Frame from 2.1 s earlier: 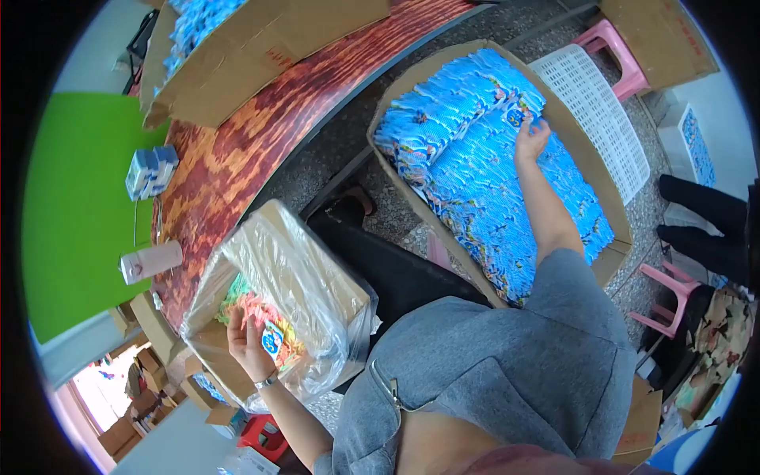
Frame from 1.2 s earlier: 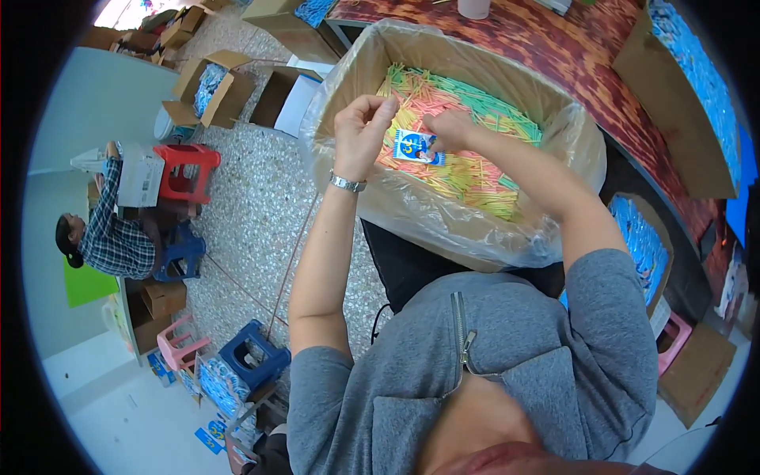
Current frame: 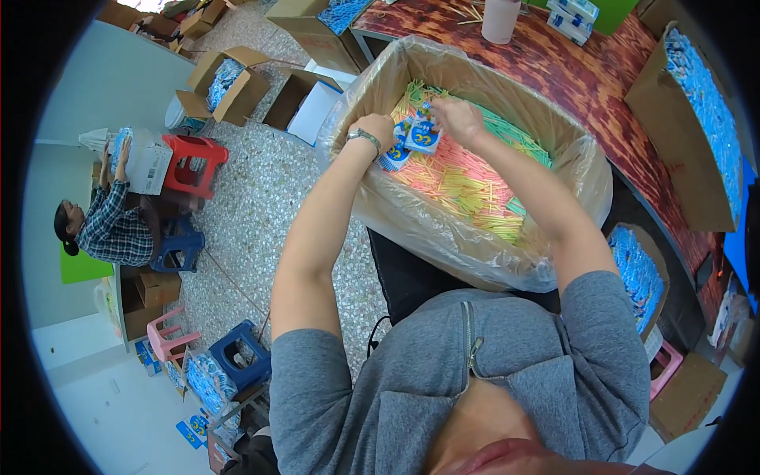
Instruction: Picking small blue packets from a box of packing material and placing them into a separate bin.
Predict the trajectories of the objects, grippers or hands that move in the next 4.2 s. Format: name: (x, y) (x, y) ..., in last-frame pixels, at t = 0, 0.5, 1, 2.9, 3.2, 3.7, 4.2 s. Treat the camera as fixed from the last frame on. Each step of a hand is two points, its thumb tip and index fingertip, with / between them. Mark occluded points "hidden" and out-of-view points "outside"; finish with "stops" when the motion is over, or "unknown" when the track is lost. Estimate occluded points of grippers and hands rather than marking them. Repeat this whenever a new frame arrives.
blue and white candy packet: (423, 134) (453, 111) (424, 79) (466, 94) (432, 78) (445, 94) (432, 107)
stack of empty blue packets: (395, 151) (375, 145) stops
bunch of colorful candy sticks: hidden hidden hidden (474, 141) (481, 120) (510, 114) (487, 101)
left hand: (399, 141)/(382, 131) (449, 115)/(453, 117) (430, 95)/(414, 105) (472, 96)/(473, 98) (444, 79)/(446, 80) (452, 101)/(444, 109) (433, 120)/(415, 119)
right hand: (435, 111)/(434, 112) (458, 90)/(461, 87) (462, 67)/(450, 69) (470, 143)/(472, 155) (475, 130)/(475, 138) (504, 108)/(497, 113) (484, 110)/(478, 107)

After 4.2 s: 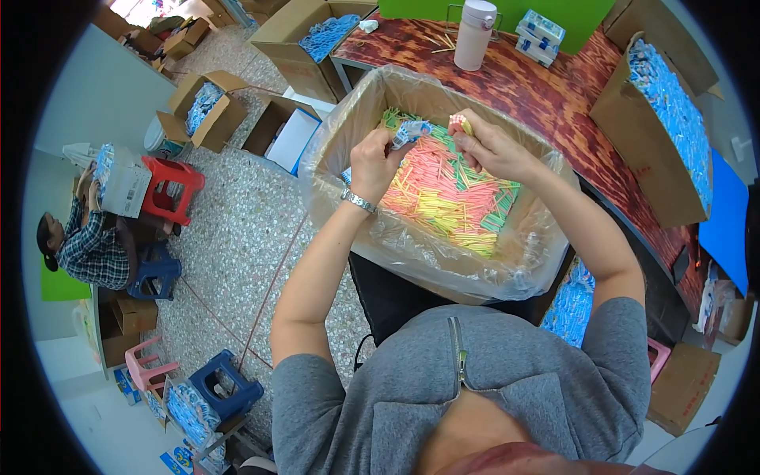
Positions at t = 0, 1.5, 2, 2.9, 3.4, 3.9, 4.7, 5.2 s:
blue and white candy packet: (410, 132) (386, 119) stops
blue and white candy packet: hidden (377, 166) (382, 161) (405, 139) (408, 141) (408, 140) (415, 114) (389, 112)
bunch of colorful candy sticks: hidden hidden hidden hidden hidden (470, 178) (429, 160) (435, 151)
left hand: (410, 145)/(393, 144) (367, 129)/(365, 123) (372, 134)/(362, 124) (408, 148)/(395, 153) (410, 151)/(394, 157) (410, 150)/(397, 155) (425, 116)/(428, 114) (396, 118)/(386, 130)
right hand: (458, 133)/(452, 131) (395, 125)/(393, 110) (396, 145)/(398, 138) (476, 185)/(477, 182) (486, 202)/(487, 187) (486, 183)/(490, 177) (428, 173)/(425, 182) (433, 161)/(434, 172)

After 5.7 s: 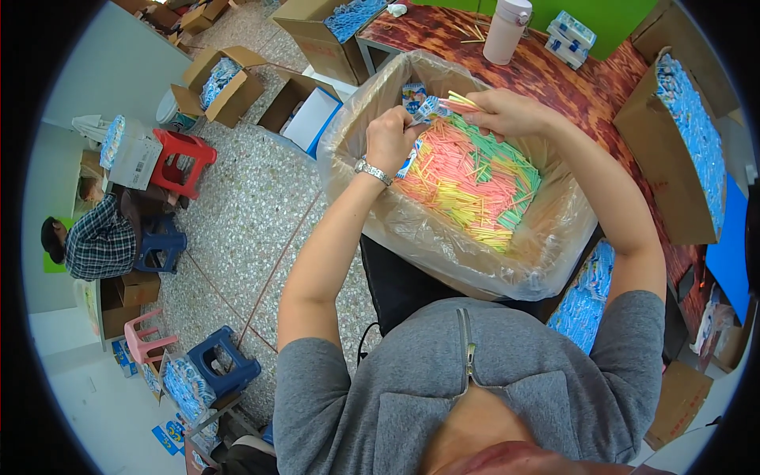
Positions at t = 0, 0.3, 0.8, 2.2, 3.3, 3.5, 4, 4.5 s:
blue and white candy packet: hidden hidden hidden (396, 158) (428, 121) (432, 121) (422, 117) (388, 98)
bunch of colorful candy sticks: (461, 104) (457, 111) (444, 100) hidden hidden hidden hidden hidden
left hand: (425, 126)/(408, 126) (418, 127)/(410, 124) (436, 128)/(421, 122) (386, 112)/(385, 108) (422, 122)/(419, 133) (430, 131)/(413, 134) (424, 128)/(410, 135) (396, 109)/(386, 125)
right hand: (466, 117)/(464, 116) (473, 122)/(485, 122) (451, 110)/(432, 78) (403, 148)/(402, 129) (430, 110)/(435, 102) (445, 112)/(445, 105) (491, 187)/(498, 183) (450, 155)/(454, 151)

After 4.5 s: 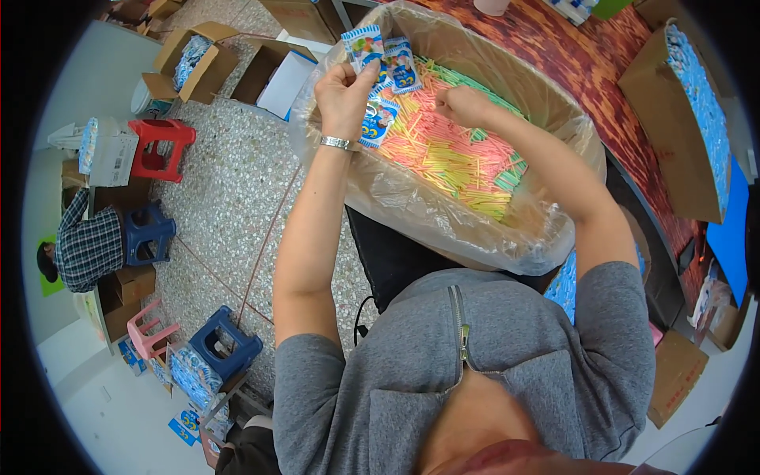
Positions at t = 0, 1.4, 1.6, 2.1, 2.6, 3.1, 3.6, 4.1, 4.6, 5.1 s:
blue and white candy packet: hidden hidden hidden hidden hidden hidden (432, 75) (497, 101) (497, 89) (497, 89)
blue and white candy packet: (401, 67) (401, 67) (401, 67) (401, 67) (401, 67) (401, 64) (427, 70) (488, 106) hidden hidden
blue and white candy packet: (366, 55) (346, 50) (385, 53) (381, 67) (368, 83) (310, 22) (377, 29) (488, 114) (480, 110) (480, 110)
bunch of colorful candy sticks: (442, 109) (423, 103) (415, 104) (428, 37) hidden hidden hidden hidden hidden hidden
left hand: (376, 65)/(366, 84) (382, 56)/(379, 72) (401, 55)/(402, 69) (397, 76)/(377, 83) (403, 84)/(389, 80) (357, 72)/(355, 55) (385, 73)/(387, 70) (469, 125)/(468, 121) (446, 82)/(441, 72) (370, 67)/(368, 65)
right hand: (440, 112)/(445, 108) (423, 113)/(436, 122) (412, 113)/(420, 129) (431, 48)/(437, 43) (418, 59)/(415, 34) (403, 72)/(419, 54) (422, 74)/(431, 64) (491, 101)/(499, 98) (458, 107)/(456, 95) (391, 114)/(399, 108)

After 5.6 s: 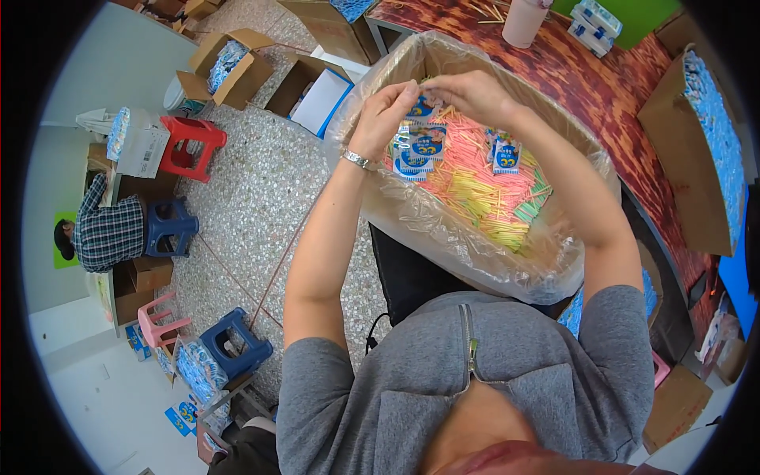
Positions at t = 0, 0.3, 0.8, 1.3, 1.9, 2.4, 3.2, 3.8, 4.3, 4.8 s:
blue and white candy packet: (422, 104) (428, 94) (400, 90) (409, 92) (442, 112) (405, 92) (399, 87) (414, 88) (423, 103) (421, 104)
stack of empty blue packets: (417, 150) (417, 150) (417, 156) (462, 175) (475, 187) stops
bunch of colorful candy sticks: hidden hidden hidden hidden hidden hidden (437, 121) (451, 99) (444, 87) (428, 89)
left hand: (410, 87)/(415, 90) (422, 101)/(428, 106) (399, 100)/(402, 105) (408, 99)/(414, 106) (441, 119)/(438, 122) (412, 101)/(402, 108) (409, 93)/(402, 100) (415, 96)/(407, 103) (422, 114)/(409, 112) (429, 119)/(411, 113)
right hand: (432, 96)/(424, 88) (431, 74)/(430, 69) (409, 137)/(402, 122) (461, 212)/(439, 187) (433, 92)/(438, 86) (438, 133)/(446, 128) (442, 138)/(448, 141) (454, 116)/(459, 119) (457, 93)/(467, 77) (449, 88)/(454, 77)

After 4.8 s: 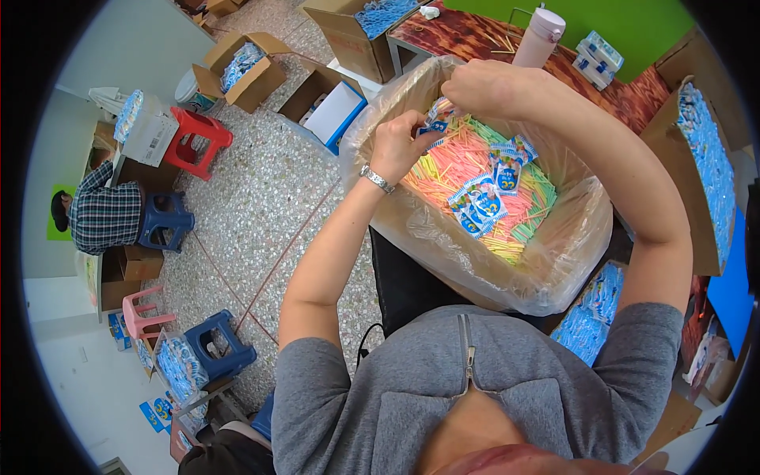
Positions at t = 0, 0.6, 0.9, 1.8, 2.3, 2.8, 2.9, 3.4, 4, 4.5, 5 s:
blue and white candy packet: (435, 122) (437, 134) (414, 118) (403, 117) (405, 118) (405, 118) (405, 118) (405, 119) (408, 120) (421, 127) (439, 146)
bunch of colorful candy sticks: (444, 108) (422, 98) (412, 94) (392, 87) (394, 88) (394, 86) (394, 86) (395, 86) (398, 87) (427, 101) hidden
few pink candy sticks: hidden hidden hidden hidden hidden hidden hidden hidden (444, 134) (473, 93) (435, 118)
left hand: (441, 137)/(424, 129) (443, 139)/(433, 124) (425, 134)/(422, 115) (413, 127)/(405, 115) (414, 127)/(406, 115) (415, 127)/(407, 116) (414, 128)/(407, 116) (415, 127)/(408, 114) (415, 129)/(408, 117) (427, 139)/(419, 122) (440, 152)/(439, 136)
right hand: (463, 109)/(468, 100) (430, 127)/(393, 90) (434, 84)/(430, 68) (457, 137)/(456, 132) (449, 145)/(448, 143) (446, 130)/(445, 127) (461, 92)/(461, 89) (461, 116)/(460, 108) (447, 143)/(447, 142) (474, 88)/(471, 80) (440, 117)/(426, 103)

